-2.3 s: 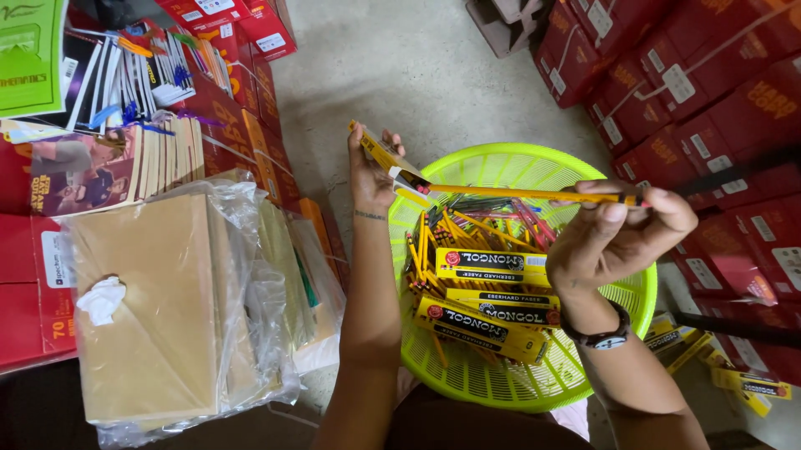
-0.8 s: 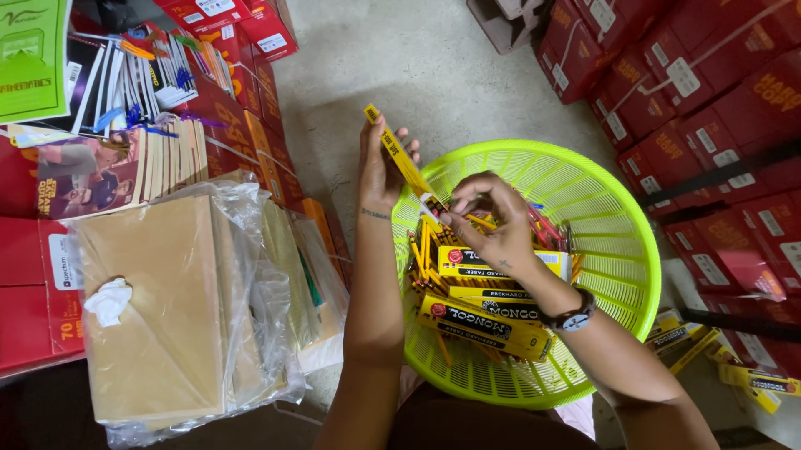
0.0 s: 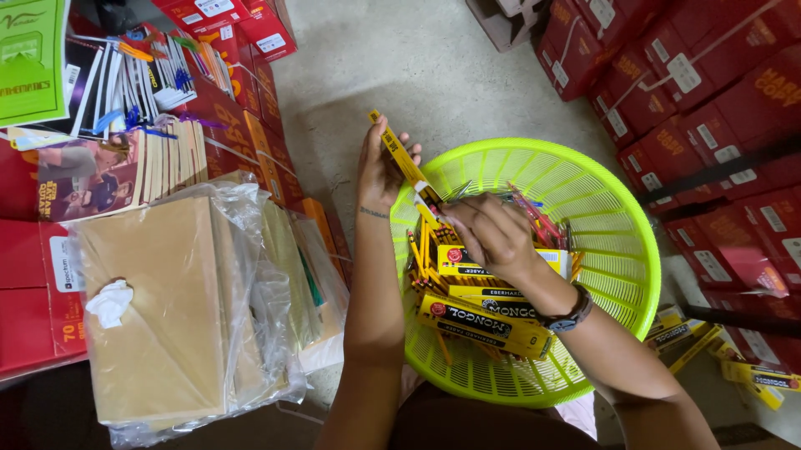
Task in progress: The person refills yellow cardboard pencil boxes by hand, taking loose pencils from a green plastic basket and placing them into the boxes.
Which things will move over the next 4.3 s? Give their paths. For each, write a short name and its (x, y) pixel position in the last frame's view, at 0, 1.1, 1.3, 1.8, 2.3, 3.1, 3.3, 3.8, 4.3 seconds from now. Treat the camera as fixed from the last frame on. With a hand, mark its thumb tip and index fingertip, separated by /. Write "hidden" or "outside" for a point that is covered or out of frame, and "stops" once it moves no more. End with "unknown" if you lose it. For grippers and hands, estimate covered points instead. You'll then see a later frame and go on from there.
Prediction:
yellow Mongol pencil box: (403, 160) (415, 169) (412, 164) (364, 167) (392, 159) (368, 153) stops
yellow pencil: hidden hidden hidden hidden hidden hidden hidden (482, 176) (487, 143)
left hand: (379, 119)/(386, 125) (382, 126)/(392, 120) (369, 117)/(390, 107) (334, 129)/(353, 106) (345, 126)/(365, 120) (336, 133)/(352, 123) (338, 131)/(354, 125) (332, 136)/(347, 124) (324, 141)/(342, 134)
right hand: (454, 214)/(454, 208) (447, 219)/(461, 216) (444, 221)/(450, 214) (439, 223)/(440, 202) (444, 224)/(433, 202) (444, 225)/(453, 220) (440, 229)/(441, 214) (532, 144)/(534, 128) (583, 126)/(583, 110)

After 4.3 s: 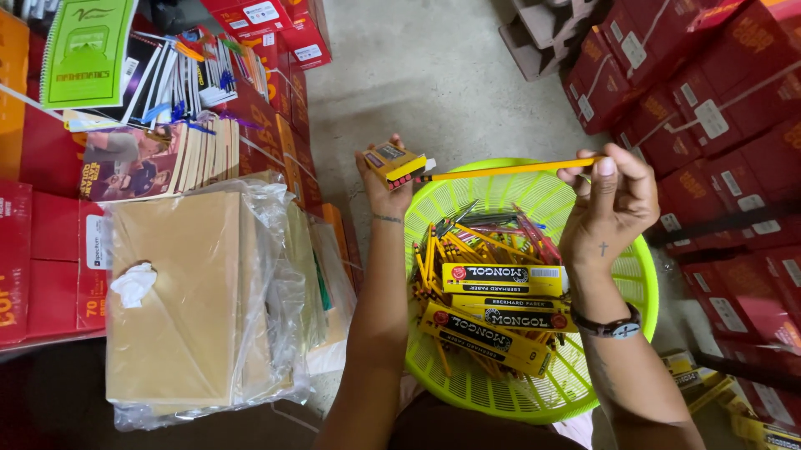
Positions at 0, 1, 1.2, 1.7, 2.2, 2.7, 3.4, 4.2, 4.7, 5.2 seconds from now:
yellow pencil: hidden hidden (457, 219) (493, 221) (519, 237) (498, 238) (447, 211) hidden hidden hidden
right hand: (608, 162)/(610, 148) (477, 221)/(457, 207) (465, 256)/(448, 241) (526, 243)/(517, 242) (543, 259)/(543, 249) (514, 258)/(516, 251) (477, 245)/(486, 230) (473, 218)/(471, 213) (473, 214)/(466, 205) (448, 237)/(429, 207)

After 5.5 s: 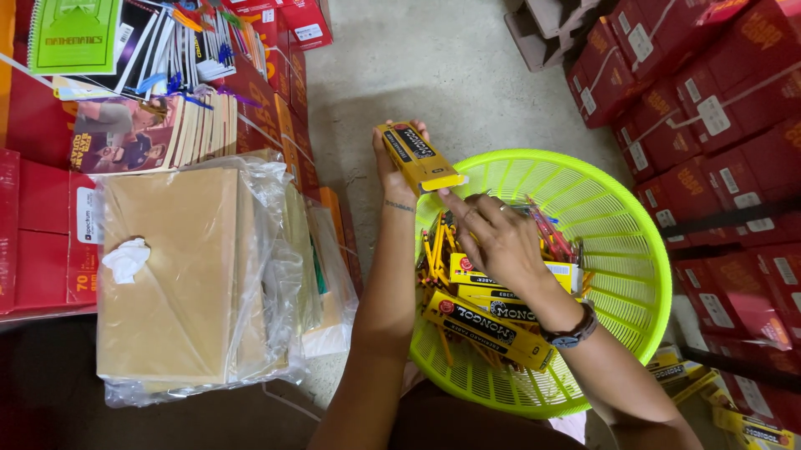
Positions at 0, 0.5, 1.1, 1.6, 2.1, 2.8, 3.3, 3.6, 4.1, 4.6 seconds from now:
yellow Mongol pencil box: (418, 156) (416, 156) (416, 152) (440, 161) (459, 150) (444, 161) (449, 161) (454, 158) (429, 166) (432, 161)
left hand: (373, 130)/(390, 122) (379, 128)/(399, 126) (380, 126)/(399, 126) (406, 107)/(408, 116) (401, 120)/(398, 115) (391, 122)/(395, 121) (390, 126)/(406, 123) (395, 131)/(414, 119) (388, 128)/(409, 114) (389, 139)/(410, 128)
right hand: (461, 224)/(443, 191) (454, 226)/(435, 189) (464, 214)/(461, 175) (464, 202)/(471, 188) (520, 170)/(502, 187) (494, 192)/(486, 205) (500, 189)/(489, 204) (504, 188)/(487, 197) (488, 199)/(472, 209) (492, 222)/(491, 218)

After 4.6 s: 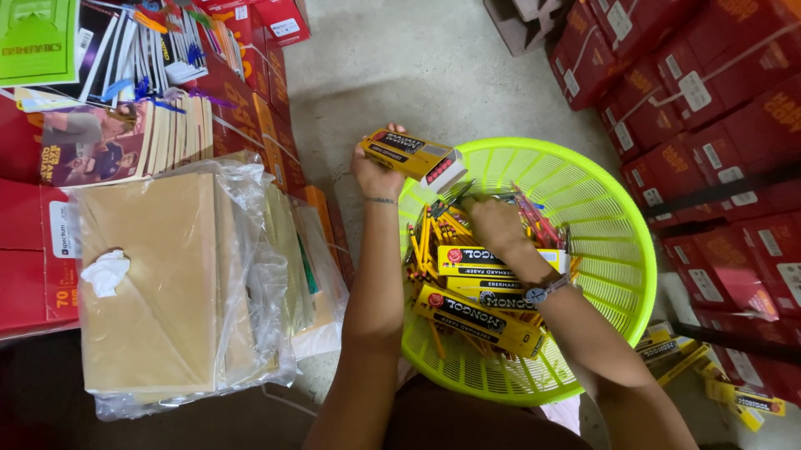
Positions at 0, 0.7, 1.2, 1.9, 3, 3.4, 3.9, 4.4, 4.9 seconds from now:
yellow Mongol pencil box: (412, 157) (399, 161) (395, 161) (394, 167) (400, 165) (387, 157) stops
yellow pencil: hidden (487, 205) (527, 161) hidden hidden hidden hidden hidden hidden
yellow pencil: hidden hidden hidden hidden (477, 227) (567, 217) (551, 207) (554, 193) (549, 199)
left hand: (366, 139)/(387, 126) (363, 142)/(375, 131) (364, 139)/(382, 124) (356, 141)/(370, 130) (360, 147)/(376, 136) (363, 141)/(380, 132) (360, 135)/(374, 135) (360, 132)/(394, 124) (360, 131)/(375, 130)
right hand: (474, 216)/(473, 211) (493, 195)/(489, 151) (574, 150)/(622, 134) (446, 213)/(427, 177) (471, 213)/(462, 198) (517, 174)/(502, 170) (494, 194)/(477, 175) (493, 184)/(477, 177) (483, 187)/(469, 181)

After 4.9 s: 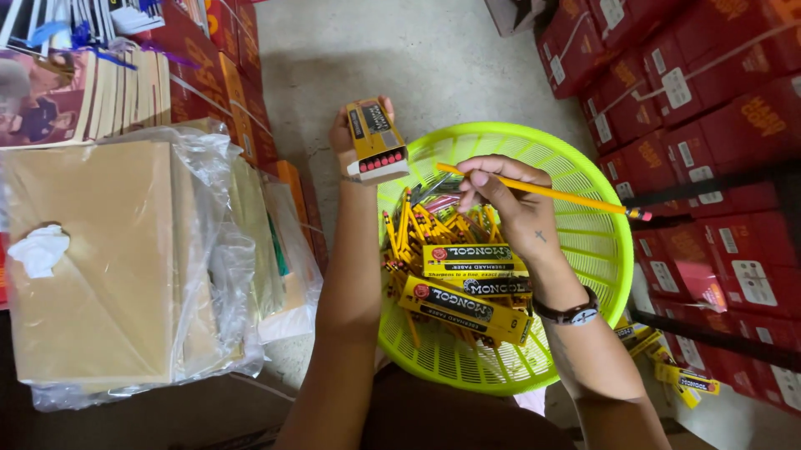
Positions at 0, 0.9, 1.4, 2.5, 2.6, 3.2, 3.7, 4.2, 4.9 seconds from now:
yellow Mongol pencil box: (374, 138) (377, 142) (390, 136) (399, 140) stops
yellow pencil: (544, 191) (535, 195) (536, 193) (529, 203) (523, 203) (482, 201) (463, 168) (442, 170) hidden
left hand: (345, 104)/(361, 105) (350, 104)/(367, 102) (365, 99)/(373, 102) (358, 113)/(365, 111) (358, 113)/(365, 110) (349, 108)/(361, 108) (350, 115)/(352, 109) stops
right hand: (478, 175)/(463, 167) (491, 174)/(512, 178) (496, 175)/(512, 176) (490, 183)/(487, 182) (487, 184)/(485, 183) (439, 194)/(446, 168) (491, 177)/(500, 175) (455, 191)/(461, 191) (417, 218)/(421, 189)

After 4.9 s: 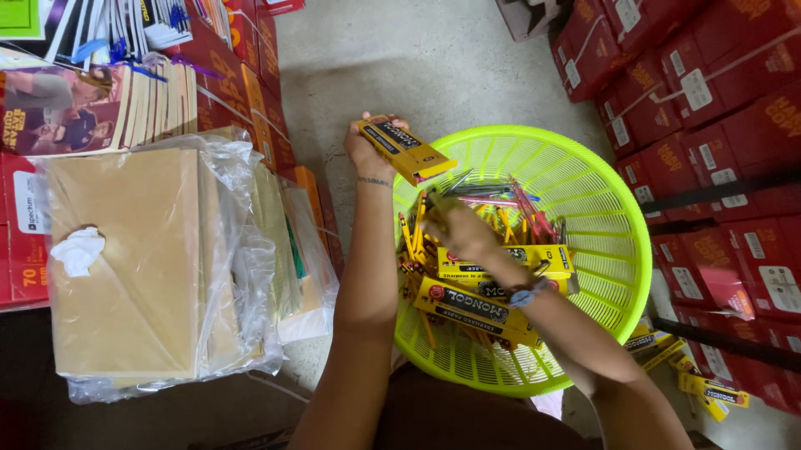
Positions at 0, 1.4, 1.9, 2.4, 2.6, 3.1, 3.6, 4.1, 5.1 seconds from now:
yellow Mongol pencil box: (405, 149) (400, 141) (397, 144) (403, 139) (396, 122) (390, 135) (411, 134) stops
yellow pencil: hidden hidden hidden hidden hidden (505, 215) (583, 145) (537, 162) (495, 150)
left hand: (364, 122)/(367, 118) (351, 131)/(363, 124) (358, 126)/(362, 123) (368, 117)/(385, 103) (353, 131)/(373, 114) stops
right hand: (428, 222)/(432, 194) (615, 137)/(626, 129) (442, 200)/(442, 161) (446, 231)/(445, 210) (446, 226)/(441, 213) (499, 168)/(495, 159) (511, 164)/(497, 155) (474, 155)/(467, 140) (511, 167)/(537, 132)

